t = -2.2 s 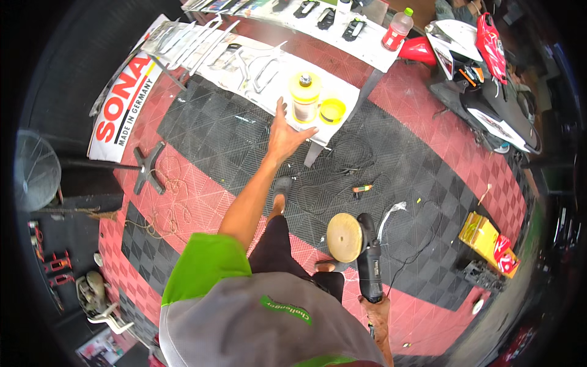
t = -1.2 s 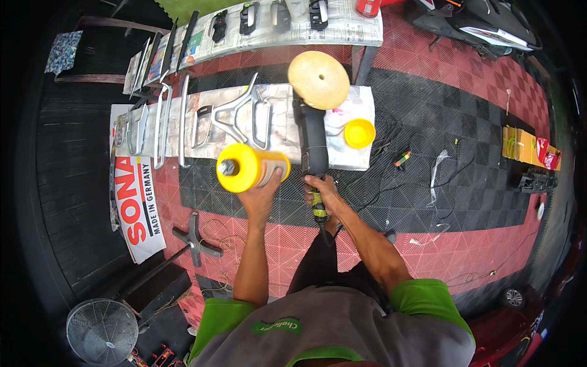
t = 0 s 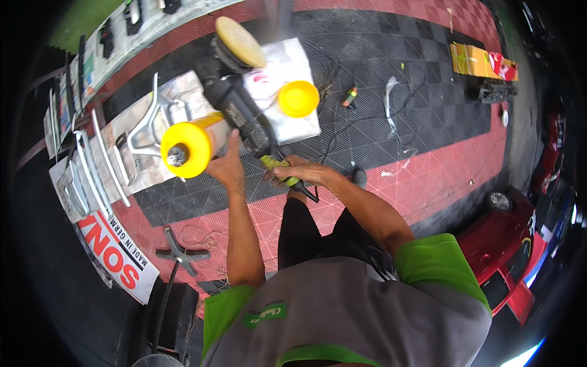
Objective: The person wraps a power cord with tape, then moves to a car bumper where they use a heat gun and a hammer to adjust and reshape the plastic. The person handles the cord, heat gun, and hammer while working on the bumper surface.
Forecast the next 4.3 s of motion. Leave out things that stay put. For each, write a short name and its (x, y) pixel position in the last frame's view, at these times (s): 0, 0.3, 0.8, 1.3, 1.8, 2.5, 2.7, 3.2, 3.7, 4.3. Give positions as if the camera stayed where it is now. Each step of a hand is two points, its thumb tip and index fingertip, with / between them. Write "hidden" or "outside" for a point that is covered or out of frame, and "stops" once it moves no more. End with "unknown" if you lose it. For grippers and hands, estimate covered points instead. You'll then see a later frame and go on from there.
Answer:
black rotary polisher with yellow pad: (242, 112) (273, 107) stops
orange and green extension socket: (350, 96) (350, 96) (350, 96) (349, 96) (367, 122) (379, 133) (380, 134) (382, 138) stops
black power cord with plug: (351, 106) (351, 106) (351, 106) (351, 106) (374, 132) (386, 149) (388, 152) (389, 156) stops
strip of neon yellow tape: (353, 93) (353, 93) (353, 93) (350, 96) (368, 115) (382, 130) (383, 132) (385, 135) stops
left hand: (235, 131)/(205, 130) (234, 145)/(193, 147) (346, 197)/(343, 196) (351, 100)/(341, 93) (367, 117)/(365, 114) (373, 128)/(374, 135) (377, 128)/(377, 134) (377, 133)/(378, 140) (382, 135)/(379, 138) (382, 132)/(381, 150)
right hand: (273, 172)/(267, 170) (318, 160)/(310, 156) (383, 162)/(383, 160) (388, 167)/(389, 163) (389, 121)/(388, 118) (383, 137)/(381, 128) (379, 138)/(382, 134) (387, 144)/(386, 137) (388, 142)/(387, 137) (392, 143)/(390, 138)

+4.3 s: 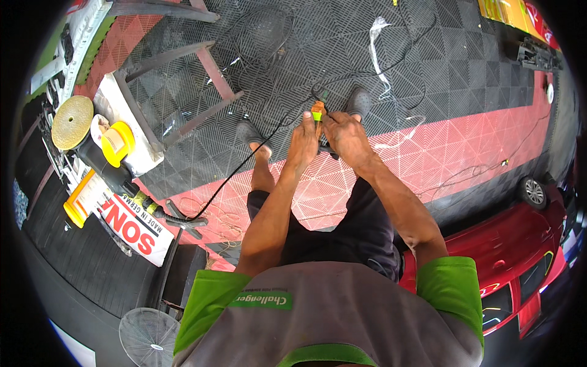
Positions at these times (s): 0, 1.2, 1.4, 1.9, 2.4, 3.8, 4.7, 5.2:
left hand: (306, 111)/(319, 134) (302, 106)/(316, 120) (305, 101)/(319, 115) (306, 107)/(318, 117) (289, 113)/(317, 117) (306, 116)/(320, 121) (303, 117)/(319, 129) (306, 114)/(322, 124)
right hand: (328, 126)/(326, 117) (322, 118)/(319, 109) (322, 113)/(321, 106) (321, 110)/(322, 109) (326, 117)/(326, 104) (326, 128)/(327, 114) (321, 123)/(323, 113) (325, 122)/(326, 115)

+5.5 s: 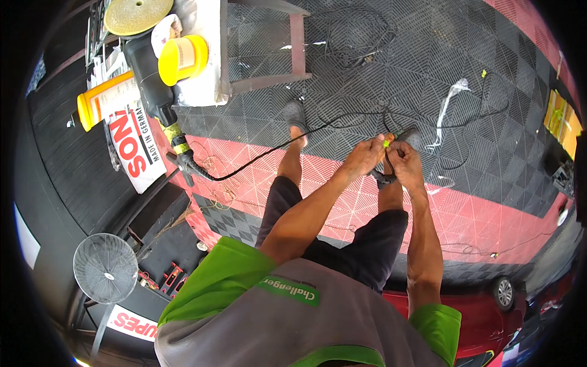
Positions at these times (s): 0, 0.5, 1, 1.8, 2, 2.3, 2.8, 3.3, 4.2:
orange and green extension socket: (386, 149) (383, 142) (389, 150) (387, 160) (381, 162) (381, 166) (381, 169) (384, 168) (390, 168)
black power cord with plug: (382, 178) (382, 165) (372, 163) (385, 178) (388, 182) hidden hidden hidden hidden
strip of neon yellow tape: (386, 144) (386, 135) (390, 143) (392, 152) (386, 154) (386, 158) (387, 161) (386, 161) (395, 160)
left hand: (383, 135)/(382, 149) (377, 132)/(381, 135) (373, 154)/(381, 139) (383, 166)/(384, 148) (370, 165)/(380, 148) (372, 170)/(383, 150) (374, 171)/(384, 153) (386, 165)/(390, 156) (389, 165)/(393, 147)
right hand: (391, 149)/(389, 149) (395, 143)/(380, 143) (385, 157)/(386, 145) (371, 176)/(403, 165) (376, 180)/(395, 168) (389, 167)/(396, 159) (386, 174)/(390, 158) (381, 177)/(393, 159) (396, 172)/(398, 159)

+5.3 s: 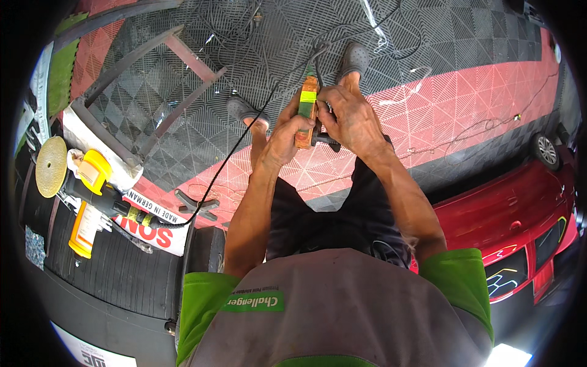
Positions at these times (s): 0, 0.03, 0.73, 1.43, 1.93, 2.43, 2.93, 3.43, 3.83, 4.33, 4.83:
orange and green extension socket: (307, 110) (308, 110) (316, 114) (317, 116) (312, 126) (313, 108) (310, 92) (284, 118) (263, 125) (276, 130) (294, 136)
black power cord with plug: (325, 140) (325, 140) (335, 145) (333, 148) (335, 152) (333, 140) (329, 123) (309, 140) (291, 160) (300, 169) (294, 167)
strip of neon yellow tape: (308, 96) (309, 96) (319, 101) (319, 106) (313, 115) (312, 100) (307, 85) (279, 103) (261, 117) (276, 121) (291, 125)
left hand: (307, 123)/(315, 93) (308, 122)/(314, 91) (317, 121)/(318, 91) (321, 125)/(325, 117) (323, 141)/(325, 122) (316, 108)/(319, 97) (300, 90)/(309, 80) (254, 108)/(289, 102) (266, 135)/(272, 113) (280, 152)/(277, 118) (311, 159)/(261, 125)
right hand: (322, 108)/(325, 98) (322, 108)/(325, 98) (331, 110)/(333, 101) (330, 115)/(332, 101) (322, 121)/(317, 108) (321, 108)/(318, 90) (318, 92)/(322, 88) (287, 117)/(289, 94) (274, 131)/(273, 118) (290, 132)/(289, 119) (300, 135)/(302, 110)

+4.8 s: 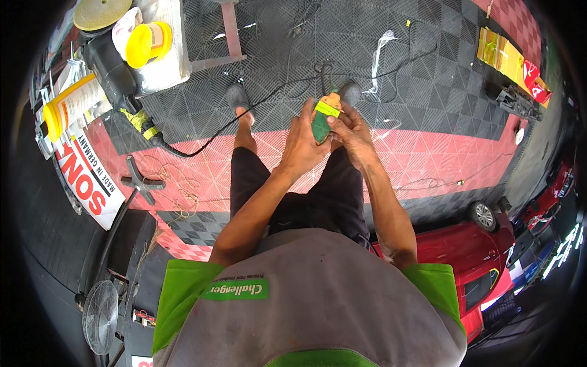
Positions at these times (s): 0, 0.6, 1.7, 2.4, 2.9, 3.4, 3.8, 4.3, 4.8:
orange and green extension socket: (326, 117) (341, 128) (332, 129) (333, 131) (342, 127) (335, 136) (355, 110) (325, 165) (273, 210)
black power cord with plug: (321, 137) (322, 130) (319, 149) (319, 150) (329, 147) (328, 139) (350, 101) (329, 145) (268, 204)
strip of neon yellow tape: (327, 109) (339, 117) (332, 119) (334, 122) (339, 118) (337, 120) (364, 104) (347, 167) (258, 209)
left hand: (330, 138)/(307, 99) (334, 154)/(339, 143) (330, 126)/(324, 116) (327, 118)/(325, 117) (313, 120)/(316, 129) (329, 127)/(326, 132) (372, 136)/(347, 111) (326, 174)/(322, 155) (257, 212)/(270, 185)
right hand: (333, 117)/(334, 104) (354, 108)/(332, 109) (348, 111)/(333, 111) (349, 112)/(335, 115) (354, 113)/(330, 109) (348, 110)/(330, 117) (373, 97)/(347, 102) (336, 183)/(343, 165) (287, 224)/(272, 208)

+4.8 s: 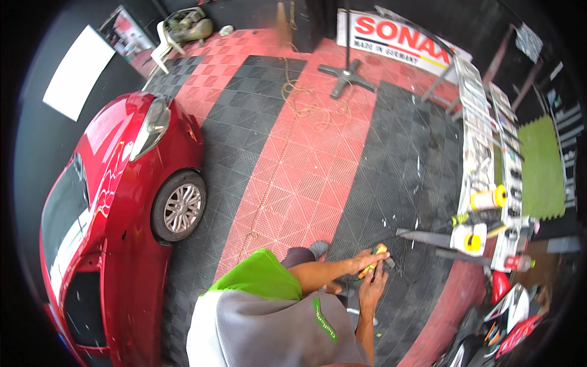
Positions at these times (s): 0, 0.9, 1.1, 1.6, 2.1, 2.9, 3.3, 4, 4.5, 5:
orange and green extension socket: (374, 259) (372, 271) (399, 274) (388, 299) (379, 305) (372, 336) (357, 318) (356, 293) (376, 288) (366, 320)
black power cord with plug: (389, 262) (387, 274) (419, 273) (414, 292) (392, 289) (361, 348) (373, 326) outside outside (320, 359)
strip of neon yellow tape: (381, 250) (375, 260) (398, 283) (397, 307) (389, 305) (405, 325) hidden hidden hidden hidden
left hand: (388, 253)/(381, 258) (385, 261)/(378, 273) (409, 265)/(404, 265) (401, 279)/(405, 288) (391, 282)/(396, 291) (372, 345)/(377, 335) (384, 308)/(372, 310) (382, 283)/(368, 287) (395, 276)/(385, 284) (377, 318)/(369, 318)
right hand: (372, 271)/(383, 263) (359, 292)/(367, 287) (340, 311)/(344, 316) (400, 316)/(403, 308) (395, 307)/(393, 304) (418, 324)/(418, 317) (373, 329)/(378, 324) outside outside (319, 361)/(314, 359)

